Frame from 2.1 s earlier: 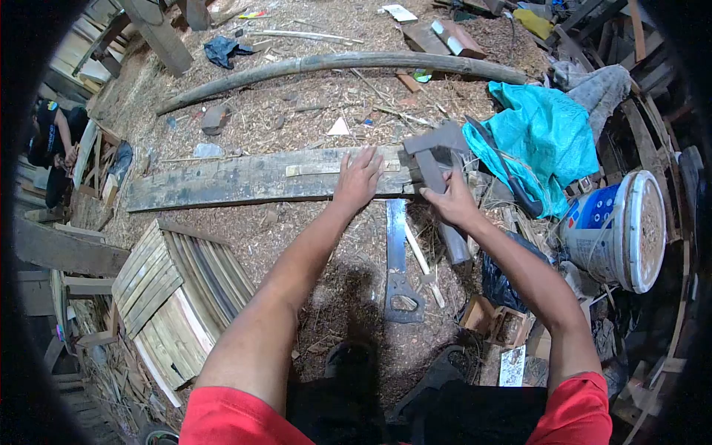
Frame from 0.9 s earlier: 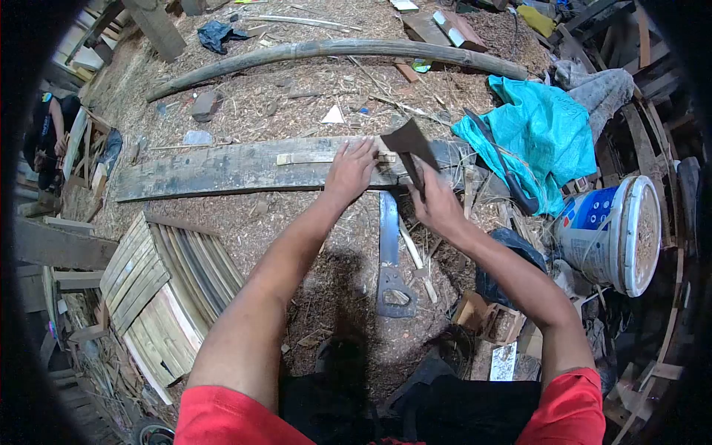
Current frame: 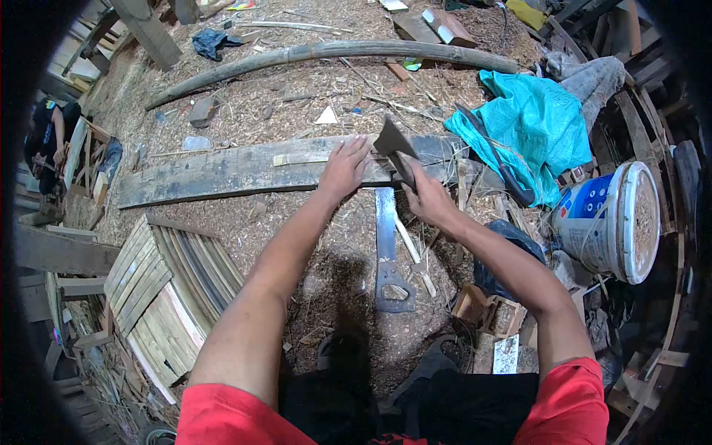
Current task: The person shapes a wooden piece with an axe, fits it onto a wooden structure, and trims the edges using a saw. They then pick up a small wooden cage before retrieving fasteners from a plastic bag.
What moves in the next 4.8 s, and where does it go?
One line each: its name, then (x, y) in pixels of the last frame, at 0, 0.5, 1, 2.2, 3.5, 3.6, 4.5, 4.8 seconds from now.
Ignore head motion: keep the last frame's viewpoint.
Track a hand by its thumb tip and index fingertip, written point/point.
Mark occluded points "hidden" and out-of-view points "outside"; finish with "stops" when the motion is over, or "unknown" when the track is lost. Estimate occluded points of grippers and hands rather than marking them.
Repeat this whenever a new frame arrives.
axe with wooden handle: (402, 162) (430, 182) (434, 182) (454, 238) stops
flat bamboo slat: (327, 157) (330, 157) (351, 170) (381, 181) (351, 176) (345, 182) (337, 174) (334, 182)
left hand: (366, 160)/(369, 142) (368, 160)/(365, 150) (376, 160)/(369, 155) (429, 151)/(418, 166) (419, 189)/(389, 176) (419, 198)/(390, 187) (405, 189)/(373, 176) (400, 179)/(364, 176)
right hand: (408, 188)/(413, 165) (414, 178)/(424, 174) (417, 172)/(428, 155) (449, 126)/(443, 135) (436, 168)/(430, 151) (432, 187)/(426, 164) (428, 192)/(424, 168) (421, 177)/(423, 152)

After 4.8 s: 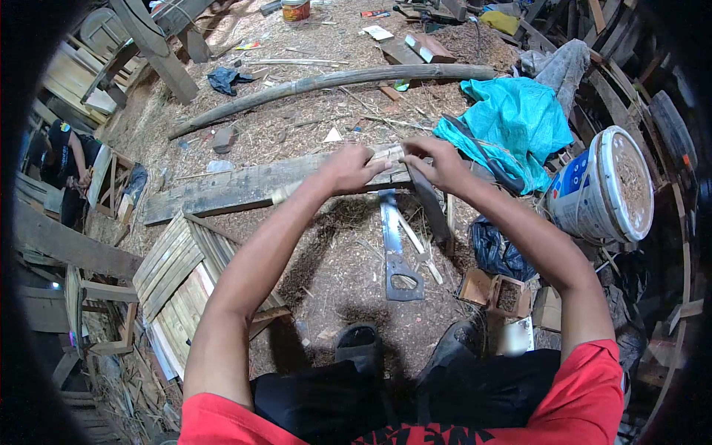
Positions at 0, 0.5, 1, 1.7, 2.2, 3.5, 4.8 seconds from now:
axe with wooden handle: (424, 191) (413, 178) (335, 177) (211, 280) (198, 296) (169, 285) (186, 271)
flat bamboo slat: (339, 174) (349, 181) (238, 210) (165, 300) (174, 305) (169, 306) (167, 305)
left hand: (390, 166)/(363, 170) (375, 159)/(368, 158) (280, 183)/(271, 163) (191, 284)/(183, 267) (199, 288)/(189, 274) (196, 286)/(189, 274) (193, 283)/(185, 271)
right hand: (405, 162)/(405, 143) (402, 179)/(410, 181) (329, 198)/(346, 187) (222, 296)/(242, 283) (215, 310)/(233, 299) (199, 284)/(212, 256) (206, 268)/(220, 246)

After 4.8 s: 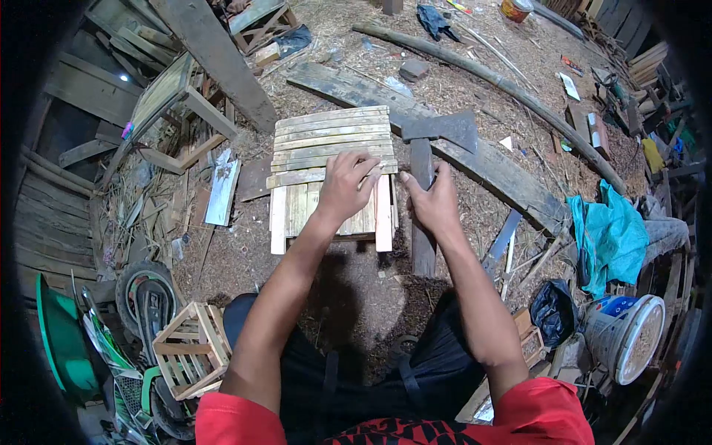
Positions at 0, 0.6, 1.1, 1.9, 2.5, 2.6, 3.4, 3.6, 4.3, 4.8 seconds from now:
axe with wooden handle: (423, 174) (419, 177) (427, 194) (417, 202) (406, 184) (403, 174) (415, 174) (408, 181) (411, 162) (399, 177)
left hand: (378, 176)/(378, 161) (376, 172)/(369, 141) (373, 180)/(376, 165) (369, 178)/(372, 163) (372, 177)/(374, 162) (371, 177)/(374, 163) (374, 182)/(373, 160) (372, 186)/(372, 159) (353, 164)/(347, 135) (354, 163)/(347, 136)
right hand: (406, 175)/(427, 167) (403, 190)/(425, 173) (407, 205)/(433, 196) (398, 213)/(427, 196) (397, 208)/(416, 178) (395, 202)/(414, 167) (404, 202)/(423, 166) (407, 216)/(418, 181) (397, 194)/(416, 148) (397, 211)/(401, 167)

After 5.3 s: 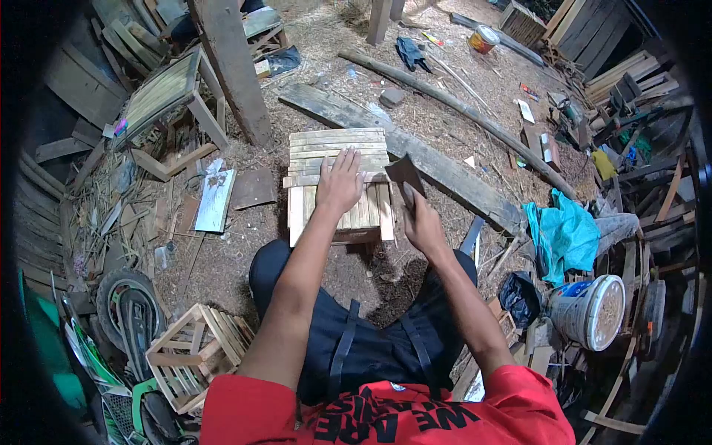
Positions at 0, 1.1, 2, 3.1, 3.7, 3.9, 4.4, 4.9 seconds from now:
axe with wooden handle: (408, 189) (419, 189) (404, 199) (407, 182) (410, 185) (412, 184) (435, 172) (402, 191)
right hand: (407, 210)/(411, 189) (420, 203)/(420, 184) (394, 201)/(406, 194) (404, 202)/(412, 186) (402, 202)/(409, 175) (408, 206)/(415, 182) (416, 189)/(426, 164) (402, 211)/(405, 192)

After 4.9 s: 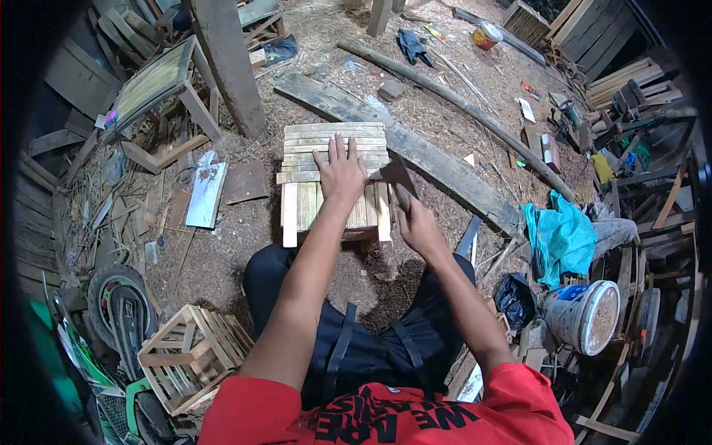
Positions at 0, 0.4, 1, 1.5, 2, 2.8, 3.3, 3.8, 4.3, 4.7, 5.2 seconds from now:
axe with wooden handle: (402, 191) (419, 207) (414, 192) (416, 190) (410, 190) (402, 187) (394, 185) (401, 182) (400, 182) (402, 175) (412, 192)
right hand: (401, 213)/(404, 192) (420, 212)/(424, 198) (420, 195)/(418, 179) (419, 194)/(421, 179) (397, 182)/(392, 191) (395, 204)/(406, 201) (391, 209)/(400, 192) (399, 203)/(407, 191) (397, 206)/(401, 185) (399, 198)/(406, 176) (402, 207)/(411, 191)

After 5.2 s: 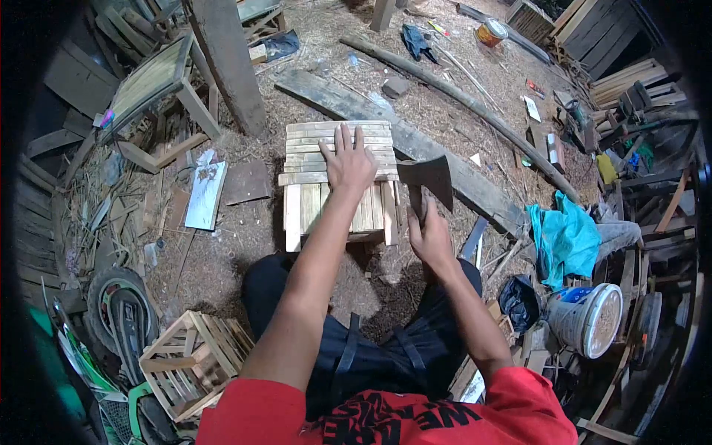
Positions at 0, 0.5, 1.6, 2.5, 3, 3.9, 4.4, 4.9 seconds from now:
axe with wooden handle: (421, 196) (460, 177) (420, 185) (403, 185) (437, 197) (430, 244) stops
hand saw: (472, 241) (472, 241) (472, 241) (472, 241) (472, 241) (472, 241) (487, 263) (494, 270)
left hand: (366, 150)/(356, 127) (364, 150)/(355, 127) (363, 152)/(353, 129) (355, 153)/(346, 128) (371, 176)/(366, 147) (466, 203)/(465, 192) (452, 252)/(458, 249) (464, 242)/(470, 238)
right hand: (410, 212)/(420, 195) (427, 190)/(436, 175) (420, 208)/(424, 199) (407, 205)/(407, 187) (421, 194)/(426, 195) (456, 219)/(460, 224) (447, 280)/(457, 279) (440, 269)/(451, 264)

